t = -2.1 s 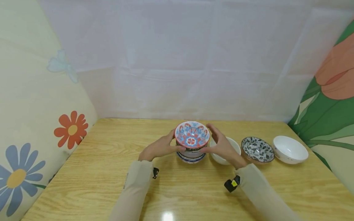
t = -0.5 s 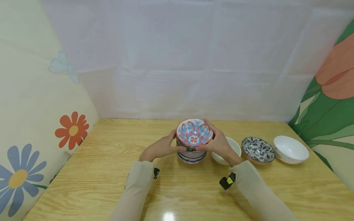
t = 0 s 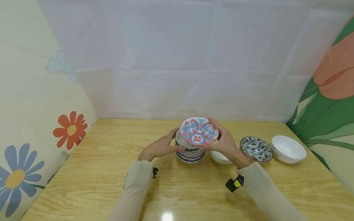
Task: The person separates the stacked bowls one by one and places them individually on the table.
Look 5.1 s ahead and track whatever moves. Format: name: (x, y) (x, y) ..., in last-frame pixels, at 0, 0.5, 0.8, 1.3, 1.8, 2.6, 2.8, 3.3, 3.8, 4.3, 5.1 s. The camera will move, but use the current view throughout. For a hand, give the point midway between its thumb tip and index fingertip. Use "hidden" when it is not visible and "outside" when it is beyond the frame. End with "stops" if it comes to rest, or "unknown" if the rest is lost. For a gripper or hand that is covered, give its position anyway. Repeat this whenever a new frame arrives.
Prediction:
red and blue floral bowl: (199, 132) (201, 143) (202, 152) (196, 171) (192, 181) (192, 188) stops
right hand: (198, 131) (202, 143) (203, 152) (197, 170) (193, 179) (193, 185) (195, 185) (196, 184) (199, 173) (198, 153) (190, 138)

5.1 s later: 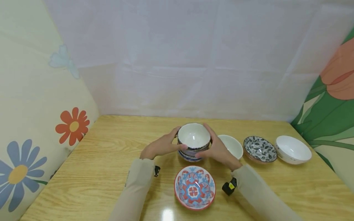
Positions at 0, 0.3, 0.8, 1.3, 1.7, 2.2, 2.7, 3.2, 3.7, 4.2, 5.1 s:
white bowl with dark rim: (194, 137) (195, 137) (195, 137) (196, 134) (200, 131) (209, 132) (218, 139) (229, 154) (236, 170) (238, 177) (240, 183)
right hand: (193, 137) (191, 137) (191, 137) (194, 134) (198, 132) (206, 132) (216, 140) (228, 157) (235, 172) (237, 178) (240, 181)

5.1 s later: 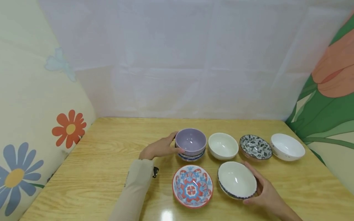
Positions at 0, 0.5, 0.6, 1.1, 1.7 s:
right hand: (237, 179) (238, 181) (238, 181) (240, 170) (228, 147)

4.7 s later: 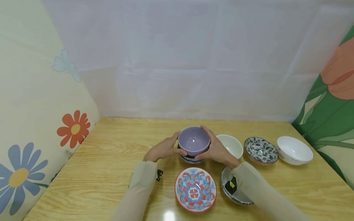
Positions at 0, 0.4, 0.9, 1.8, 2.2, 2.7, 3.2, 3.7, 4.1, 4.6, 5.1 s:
purple bowl: (194, 141) (195, 138) (198, 136) (224, 131) (238, 131) (259, 148) (278, 166) (288, 182) (286, 186) stops
right hand: (192, 140) (193, 138) (195, 137) (221, 134) (235, 134) (257, 150) (275, 168) (285, 183) (283, 186) stops

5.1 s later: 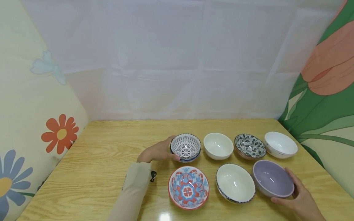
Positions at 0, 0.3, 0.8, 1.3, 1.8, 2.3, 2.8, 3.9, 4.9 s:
black and white geometric patterned bowl: (185, 147) (185, 147) (185, 147) (185, 147) (185, 147) (185, 147) (185, 147) (185, 146) (189, 138)
right hand: (274, 181) (274, 181) (273, 178) (264, 167) (236, 151) (217, 138) (198, 142) (185, 146) (185, 137)

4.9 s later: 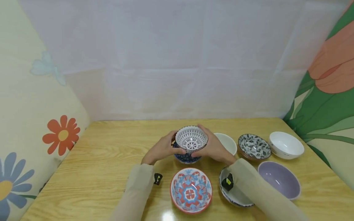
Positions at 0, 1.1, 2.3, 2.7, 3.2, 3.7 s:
black and white geometric patterned bowl: (191, 139) (220, 132) (285, 149) (302, 159) (317, 172) (320, 179)
left hand: (179, 140) (176, 148) stops
right hand: (188, 138) (218, 131) (283, 148) (302, 160) (319, 171) (323, 177)

